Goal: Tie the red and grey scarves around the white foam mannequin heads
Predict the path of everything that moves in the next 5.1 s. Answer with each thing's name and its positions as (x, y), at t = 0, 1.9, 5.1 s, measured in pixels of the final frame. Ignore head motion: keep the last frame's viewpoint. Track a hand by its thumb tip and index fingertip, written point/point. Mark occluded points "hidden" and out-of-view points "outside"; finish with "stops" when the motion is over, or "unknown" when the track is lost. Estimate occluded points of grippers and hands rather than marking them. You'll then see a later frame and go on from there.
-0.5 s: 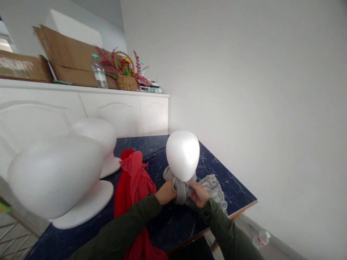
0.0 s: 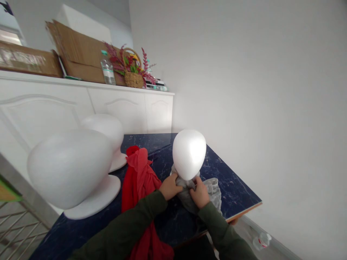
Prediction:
white foam mannequin head: (189, 154) (207, 134) (207, 134)
grey scarf: (188, 191) (204, 158) (204, 158)
coral red scarf: (144, 176) (144, 176) (181, 238)
left hand: (181, 187)/(182, 180) (187, 181)/(186, 171) (162, 199)/(161, 208)
right hand: (194, 190)/(193, 183) (217, 162)/(218, 160) outside/(201, 231)

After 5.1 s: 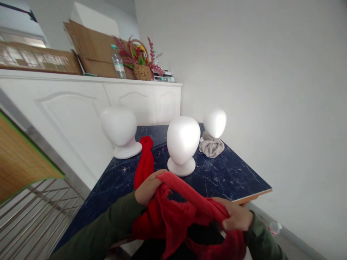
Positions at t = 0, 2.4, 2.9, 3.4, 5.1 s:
coral red scarf: (187, 209) (196, 170) (180, 178) (178, 180) (172, 169)
left hand: (170, 175)/(170, 183) (160, 158)/(168, 162) (175, 175)/(180, 169) (177, 171)/(181, 172) (161, 160)/(160, 160)
right hand: (224, 230)/(205, 205) (195, 162)/(194, 158) (186, 171)/(187, 169) (187, 169)/(191, 170) (189, 168)/(188, 166)

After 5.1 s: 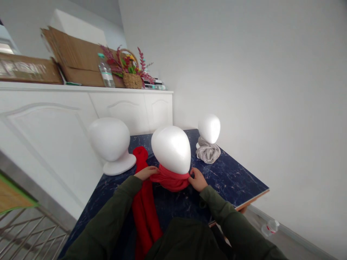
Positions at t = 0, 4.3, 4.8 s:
coral red scarf: (172, 180) (224, 181) (224, 181)
bright red scarf: (144, 202) (225, 250) (177, 167)
left hand: (160, 172)/(159, 172) (185, 239)/(190, 239) (19, 164)/(49, 148)
right hand: (190, 178)/(189, 175) (257, 219)/(244, 239) (227, 155)/(222, 157)

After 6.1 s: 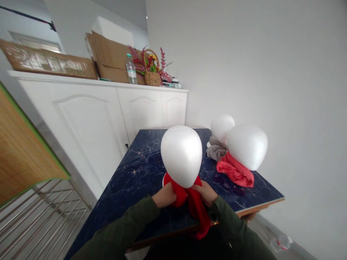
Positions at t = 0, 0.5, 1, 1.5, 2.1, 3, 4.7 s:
white foam mannequin head: (182, 155) (182, 155) (182, 155) (182, 155) (230, 164) (266, 176) (284, 186)
bright red scarf: (187, 195) (183, 196) (179, 190) (175, 190) (218, 202) (243, 205) (246, 211)
left hand: (187, 197)/(191, 191) (192, 199)/(194, 192) (187, 194)/(193, 186) (160, 179)/(162, 177) (208, 190)/(209, 178) (236, 211)/(234, 182) unknown
right hand: (190, 185)/(188, 185) (186, 187)/(188, 199) (182, 197)/(183, 187) (198, 181)/(193, 173) (236, 196)/(231, 184) (260, 211)/(255, 202) (171, 177)/(170, 181)

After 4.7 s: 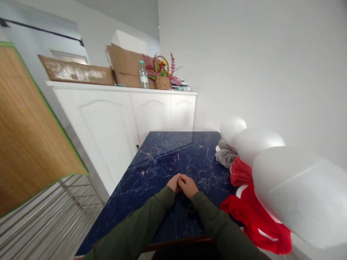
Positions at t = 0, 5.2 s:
bright red scarf: (255, 220) (165, 169)
right hand: (176, 178)/(175, 182) (177, 212)/(174, 200)

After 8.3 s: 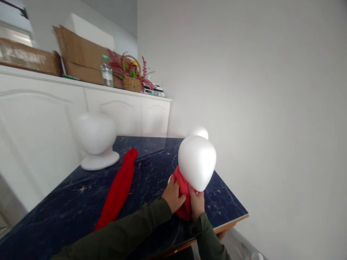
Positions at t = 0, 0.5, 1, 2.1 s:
white foam mannequin head: (197, 162) (182, 162) stops
coral red scarf: (184, 194) (165, 191) (204, 155) (116, 191)
left hand: (186, 194)/(186, 179) (148, 173)/(152, 177) (152, 141)/(153, 135) (132, 141)/(134, 137)
right hand: (191, 187)/(192, 185) (199, 186)/(196, 184) unknown

